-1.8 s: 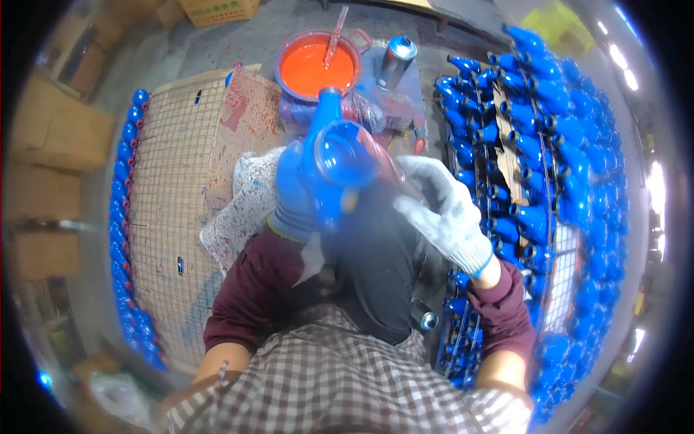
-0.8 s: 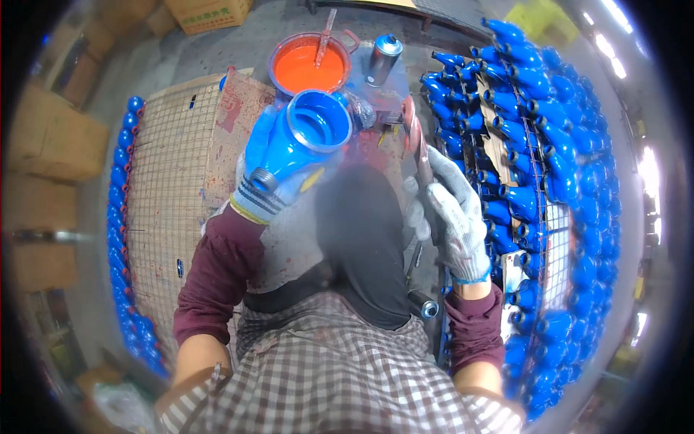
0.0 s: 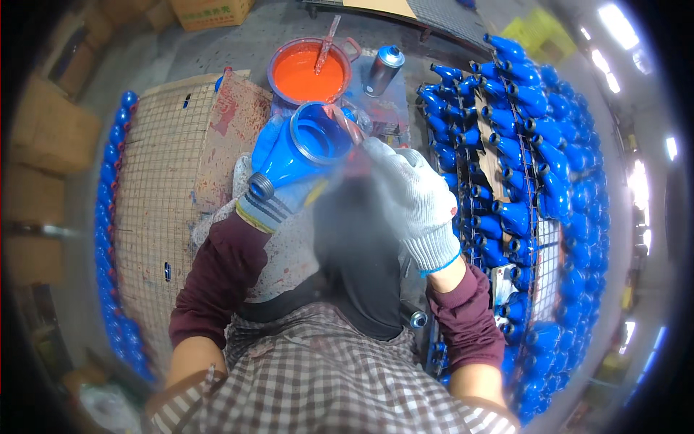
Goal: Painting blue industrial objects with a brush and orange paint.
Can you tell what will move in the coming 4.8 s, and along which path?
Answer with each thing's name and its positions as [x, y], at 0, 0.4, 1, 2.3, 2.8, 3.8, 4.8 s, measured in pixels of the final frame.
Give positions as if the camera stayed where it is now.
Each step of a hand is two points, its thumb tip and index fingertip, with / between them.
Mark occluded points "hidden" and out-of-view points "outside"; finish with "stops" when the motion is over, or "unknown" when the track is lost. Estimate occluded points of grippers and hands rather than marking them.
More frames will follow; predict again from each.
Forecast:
blue metal valve housing: [305, 146] [318, 146] [319, 147] [367, 156] [348, 147] [232, 197] [239, 172]
yellow-handled paintbrush: [321, 189] [327, 188] [327, 192] hidden [282, 94] [168, 145] [207, 117]
paint-stained flat metal scraper: [351, 130] [369, 134] [361, 129] [421, 138] [408, 131] [338, 221] [285, 183]
left hand: [268, 114]/[326, 107] [290, 113]/[338, 112] [288, 112]/[336, 113] [307, 134]/[334, 101] [308, 172]/[324, 110] [199, 172]/[209, 157] [218, 144]/[230, 136]
right hand: [378, 176]/[373, 144] [391, 178]/[390, 147] [389, 173]/[384, 143] [402, 167]/[407, 173] [386, 164]/[387, 165] [367, 268]/[363, 229] [303, 228]/[301, 196]

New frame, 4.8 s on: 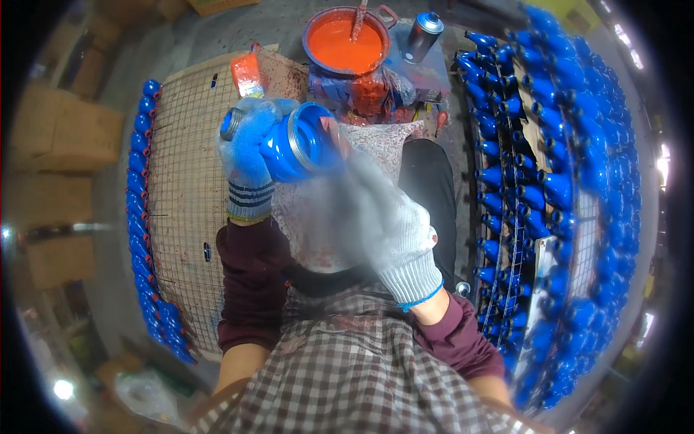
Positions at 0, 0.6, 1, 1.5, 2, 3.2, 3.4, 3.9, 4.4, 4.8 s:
blue metal valve housing: [291, 141] [307, 139] [314, 143] [311, 132] [310, 132] [327, 147] [327, 156] [322, 149] [346, 34] [341, 57]
yellow-handled paintbrush: [250, 87] [263, 74] [261, 71] [277, 64] [287, 69] [283, 69] [281, 75] [257, 41] outside hidden
paint-stained flat metal scraper: [343, 150] [362, 138] [395, 179] [376, 123] [419, 93] [422, 169] [424, 148] [441, 47] [597, 238] [599, 234]
left hand: [265, 113]/[278, 104] [280, 101]/[297, 96] [301, 105]/[309, 98] [293, 97]/[308, 94] [274, 95]/[302, 100] [314, 121]/[318, 112] [297, 125]/[311, 118] [269, 128]/[279, 102] outside [294, 21]/[320, 16]
right hand: [363, 196]/[360, 163] [385, 186]/[384, 154] [401, 207]/[400, 175] [383, 179]/[382, 149] [400, 150]/[403, 122] [407, 210]/[408, 180] [403, 189]/[410, 159] [426, 78]/[431, 55] [573, 252]/[584, 242] [571, 239]/[579, 234]

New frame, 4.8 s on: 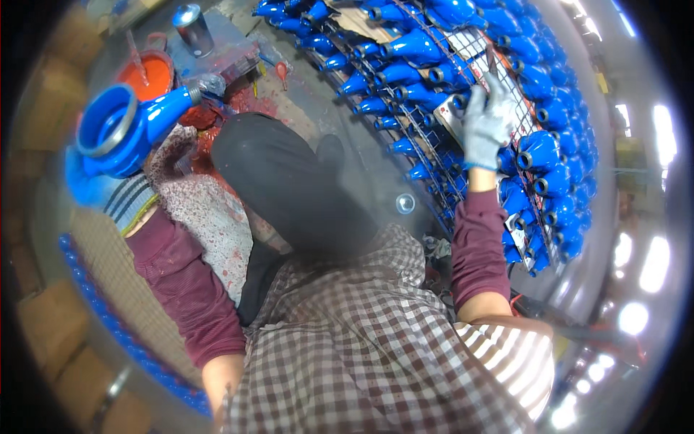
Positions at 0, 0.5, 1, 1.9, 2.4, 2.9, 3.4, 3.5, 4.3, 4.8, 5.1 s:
blue metal valve housing: [121, 130] [151, 120] [154, 115] [156, 111] [161, 123] [136, 121] [211, 103] [217, 101] [196, 133] [115, 162] [123, 167]
yellow-handled paintbrush: hidden hidden hidden hidden [170, 77] outside [199, 2] [199, 0] outside [356, 92] [353, 167]
left hand: [70, 150]/[88, 118] [90, 149]/[104, 118] [97, 150]/[109, 118] [105, 143]/[120, 110] [108, 158]/[119, 122] [74, 190]/[96, 115] [172, 177]/[148, 89] [168, 153]/[174, 78] [136, 159]/[173, 115] [95, 155]/[124, 109] [102, 159]/[125, 109]
right hand: [474, 91]/[479, 80] [219, 189]/[208, 177] [198, 160]/[191, 147] [185, 128]/[183, 110] [202, 82]/[203, 74] outside outside/[234, 9] outside/[237, 8] outside [349, 112]/[338, 92] [356, 184]/[347, 178]

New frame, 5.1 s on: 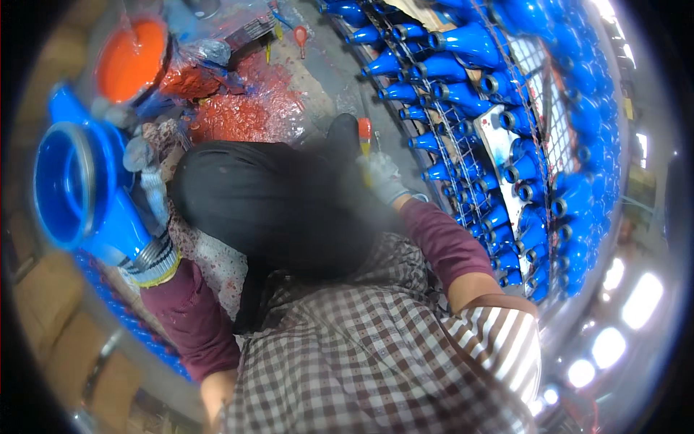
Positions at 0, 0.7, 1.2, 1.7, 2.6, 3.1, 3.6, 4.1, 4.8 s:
blue metal valve housing: [89, 184] [103, 158] [89, 171] [158, 120] [135, 190] [139, 162] [112, 162] [81, 201] [86, 216]
yellow-handled paintbrush: [367, 150] [374, 136] [365, 137] [414, 111] [371, 109] [596, 143] [559, 122] outside [184, 87]
thin metal blade tool: hidden [363, 107] [354, 102] [355, 120] [202, 129] [498, 36] [534, 86] hidden hidden
left hand: [62, 185]/[87, 106] [69, 148]/[113, 80] [55, 159]/[93, 91] [97, 158]/[138, 93] [157, 229]/[89, 130] [98, 197]/[111, 129] [66, 186]/[91, 118] [48, 216]/[48, 156] [67, 247]/[76, 173]
right hand: [368, 168]/[358, 161] [378, 159]/[366, 148] [367, 161]/[358, 150] [380, 142]/[385, 133] [279, 134]/[334, 110] [526, 89]/[568, 111] [525, 105]/[536, 107] outside [260, 71]/[200, 43]

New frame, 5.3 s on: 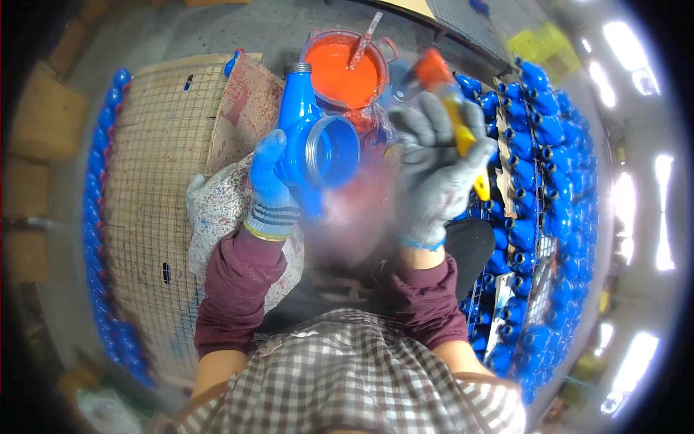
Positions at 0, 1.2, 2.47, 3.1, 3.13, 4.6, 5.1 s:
blue metal valve housing: [312, 143] [303, 182] [353, 235] [350, 240] [357, 241] [398, 258] [411, 262]
yellow-handled paintbrush: [455, 117] [432, 161] [458, 295] [474, 217] [480, 219] [411, 177] [476, 175]
left hand: [260, 132]/[303, 120] [290, 212]/[284, 164] [317, 231]/[339, 201] [341, 222]/[362, 222] [338, 222]/[359, 219] [345, 232]/[367, 224] [400, 280]/[427, 245]
right hand: [496, 146]/[463, 105] [463, 163]/[443, 154] [437, 306]/[450, 297] [496, 212]/[481, 198] [497, 211]/[484, 198] [425, 192]/[404, 183] [464, 173]/[462, 169]

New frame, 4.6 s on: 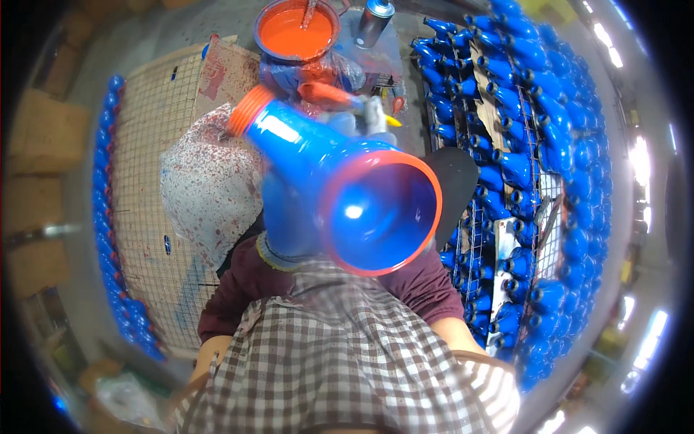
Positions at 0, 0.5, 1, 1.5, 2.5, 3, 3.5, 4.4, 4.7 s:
blue metal valve housing: [352, 190] [353, 186] [352, 197] [333, 183] [301, 158] [292, 144] [285, 127] [302, 135] [310, 135]
yellow-handled paintbrush: [349, 103] [410, 83] [402, 98] [430, 152] [450, 129] [423, 160] [439, 176] [435, 209] [457, 194]
left hand: [285, 164]/[318, 159] [349, 209]/[364, 163] [352, 203]/[363, 178] [340, 213]/[326, 149] [308, 189]/[292, 116] [264, 180]/[284, 106] [243, 134]/[272, 90] [269, 124]/[295, 107] [280, 120]/[313, 108]
right hand: [366, 114]/[346, 111] [387, 78]/[397, 82] [372, 103]/[387, 102] [416, 155]/[428, 147] [478, 127]/[460, 119] [420, 155]/[437, 147] [461, 175]/[459, 167] [438, 209]/[452, 203] [474, 194]/[471, 188]

